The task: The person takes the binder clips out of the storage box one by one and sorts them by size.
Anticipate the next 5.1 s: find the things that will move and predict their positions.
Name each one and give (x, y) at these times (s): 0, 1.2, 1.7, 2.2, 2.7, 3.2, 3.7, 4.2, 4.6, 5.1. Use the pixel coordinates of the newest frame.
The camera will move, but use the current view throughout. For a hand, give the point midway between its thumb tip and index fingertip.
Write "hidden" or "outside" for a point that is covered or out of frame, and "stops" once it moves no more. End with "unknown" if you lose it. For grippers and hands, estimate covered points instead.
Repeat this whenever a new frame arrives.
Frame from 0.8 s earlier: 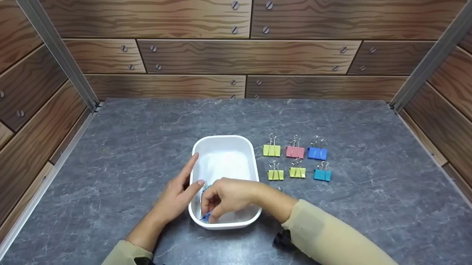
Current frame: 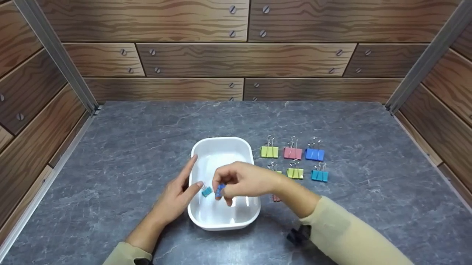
small blue binder clip: (220, 191) (288, 179) (304, 198) (302, 199) (300, 200) stops
right hand: (227, 196) (289, 185) (304, 197) (301, 198) (300, 199) (299, 197) (304, 182) (264, 174) (229, 174) (212, 173)

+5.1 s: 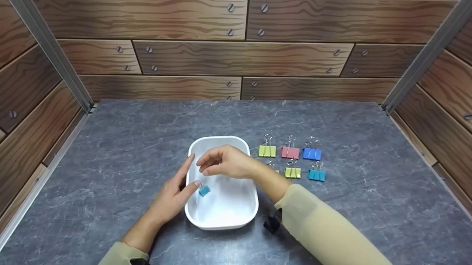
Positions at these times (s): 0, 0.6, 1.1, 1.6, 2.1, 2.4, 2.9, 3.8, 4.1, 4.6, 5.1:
small teal binder clip: (204, 191) (204, 191) (204, 191) (205, 192) (207, 193) (207, 191) (205, 174) (290, 164) (308, 174) (317, 186) (317, 194)
right hand: (210, 172) (208, 183) (208, 187) (210, 189) (210, 189) (210, 187) (212, 170) (293, 161) (310, 170) (320, 182) (319, 189)

